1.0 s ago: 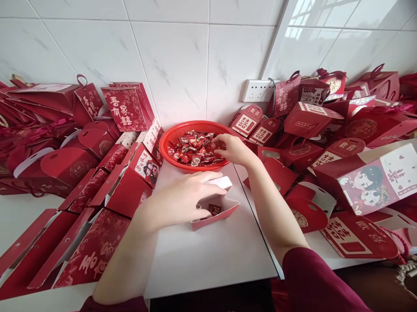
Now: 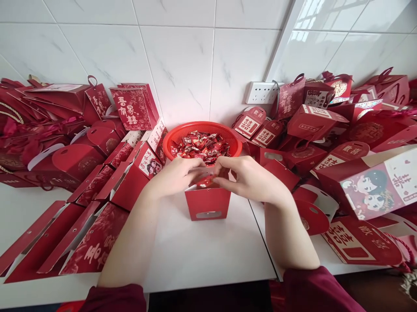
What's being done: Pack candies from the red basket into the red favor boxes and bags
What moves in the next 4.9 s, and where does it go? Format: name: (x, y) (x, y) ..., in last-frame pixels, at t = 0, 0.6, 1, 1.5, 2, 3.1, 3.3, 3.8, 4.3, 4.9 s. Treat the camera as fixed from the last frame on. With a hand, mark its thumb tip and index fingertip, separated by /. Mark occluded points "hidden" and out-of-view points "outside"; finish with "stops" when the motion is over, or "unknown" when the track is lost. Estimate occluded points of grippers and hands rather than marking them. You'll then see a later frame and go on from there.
red favor box with window: (208, 199) (212, 188) (215, 190) (216, 196) (215, 195) (103, 85) (117, 105) (122, 117) (122, 116) (121, 121)
left hand: (204, 171)/(206, 175) (205, 166)/(212, 157) (209, 184)/(214, 166) (206, 178)/(213, 178) (212, 177)/(206, 184) (42, 62)/(46, 59) (93, 83)/(94, 78) (109, 100)/(112, 96) (102, 104)/(107, 92) (222, 83)/(219, 81)
right hand: (219, 180)/(217, 180) (220, 171)/(215, 172) (226, 177)/(216, 158) (224, 175)/(227, 184) (223, 178)/(229, 186) (251, 185)/(240, 182) (243, 174)/(236, 175) (251, 159)/(246, 161) (260, 156)/(254, 159) (278, 154)/(269, 151)

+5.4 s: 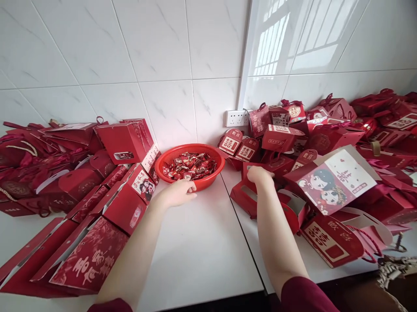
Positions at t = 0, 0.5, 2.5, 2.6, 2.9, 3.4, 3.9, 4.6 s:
red favor box with window: (246, 194) (243, 199) (200, 217) (201, 218) (198, 218) (197, 215) (185, 215) (183, 214)
left hand: (197, 195)/(196, 192) (194, 199)/(195, 197) (192, 198)/(190, 206) (192, 197)/(187, 208) (196, 198)/(197, 207) (185, 196)/(175, 203) (180, 198)/(169, 206) (177, 197)/(170, 208)
right hand: (251, 174)/(252, 170) (239, 177)/(235, 174) unknown

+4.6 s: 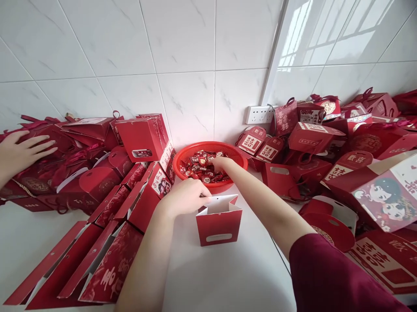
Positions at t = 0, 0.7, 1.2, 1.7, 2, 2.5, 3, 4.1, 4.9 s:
red favor box with window: (219, 222) (225, 225) (224, 223) (225, 224) (223, 224) (225, 223) (227, 221) (226, 222) (226, 213)
left hand: (209, 201)/(202, 213) (213, 201)/(204, 210) (213, 201)/(203, 207) (212, 201)/(204, 209) (212, 201)/(200, 208) (212, 200)/(200, 206) (215, 200)/(204, 209) (215, 200)/(205, 210) (209, 190)/(200, 195)
right hand: (212, 173)/(211, 168) (228, 170)/(233, 169) (235, 174)/(240, 171) unknown

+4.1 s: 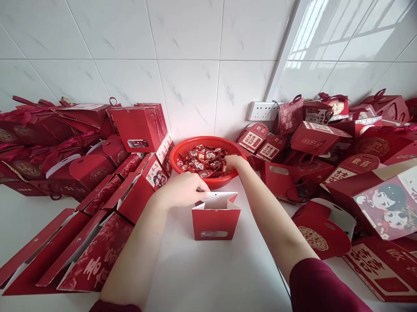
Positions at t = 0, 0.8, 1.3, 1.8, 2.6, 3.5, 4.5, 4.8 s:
red favor box with window: (216, 218) (215, 208) (217, 213) (214, 216) (215, 220) hidden (220, 217) (220, 217)
red and gold candy packet: hidden (253, 170) (228, 177) (214, 200) hidden hidden hidden hidden
red candy packets with white dots: hidden hidden hidden hidden hidden (202, 156) (223, 165) (220, 170)
left hand: (207, 196)/(196, 205) (202, 185)/(193, 190) (208, 188)/(199, 197) (201, 195)/(199, 204) (205, 204)/(194, 221) unknown
right hand: (228, 175)/(224, 168) (247, 168)/(245, 162) (223, 183)/(220, 178) (212, 199)/(216, 198) (188, 163)/(188, 164) (199, 158)/(198, 158) (235, 159)/(236, 172) (236, 160)/(236, 177)

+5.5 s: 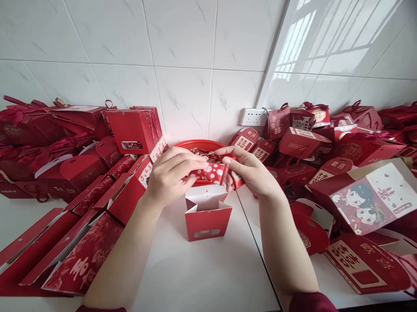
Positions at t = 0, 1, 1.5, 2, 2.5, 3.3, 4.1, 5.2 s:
red favor box with window: (207, 217) (207, 217) (208, 219) (208, 218) (208, 219) (207, 214) (207, 213) (173, 179)
red candy packets with white dots: (212, 172) (212, 172) (217, 195) (208, 185) hidden hidden hidden hidden
left hand: (191, 166)/(207, 167) (197, 166)/(211, 151) (209, 197)/(210, 194) (209, 196)/(201, 201) (211, 197)/(194, 202) (195, 201)/(203, 182) (195, 197)/(194, 195) (176, 151)/(174, 153)
right hand: (226, 153)/(219, 150) (221, 181)/(221, 181) (229, 190)/(231, 193) (224, 179)/(213, 177) (220, 182)/(215, 183) (224, 205)/(215, 181) (222, 196)/(221, 199) (243, 175)/(239, 179)

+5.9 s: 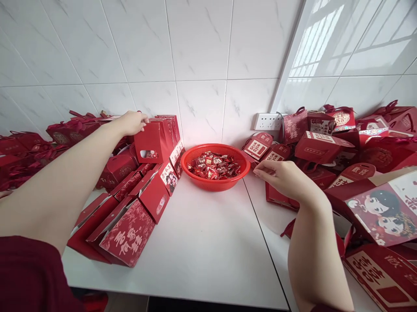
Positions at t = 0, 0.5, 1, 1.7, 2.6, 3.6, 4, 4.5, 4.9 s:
red floral favor box with gold characters: hidden hidden hidden hidden (261, 157) (218, 209) (215, 209) (221, 213) (222, 210)
right hand: (258, 172)/(256, 175) (260, 172)/(258, 175) (275, 172)/(273, 176) (280, 160)/(274, 163) (276, 148)/(271, 136) (219, 190)/(215, 194) (228, 213)/(221, 203) (233, 209)/(225, 196) (224, 195)/(228, 194)

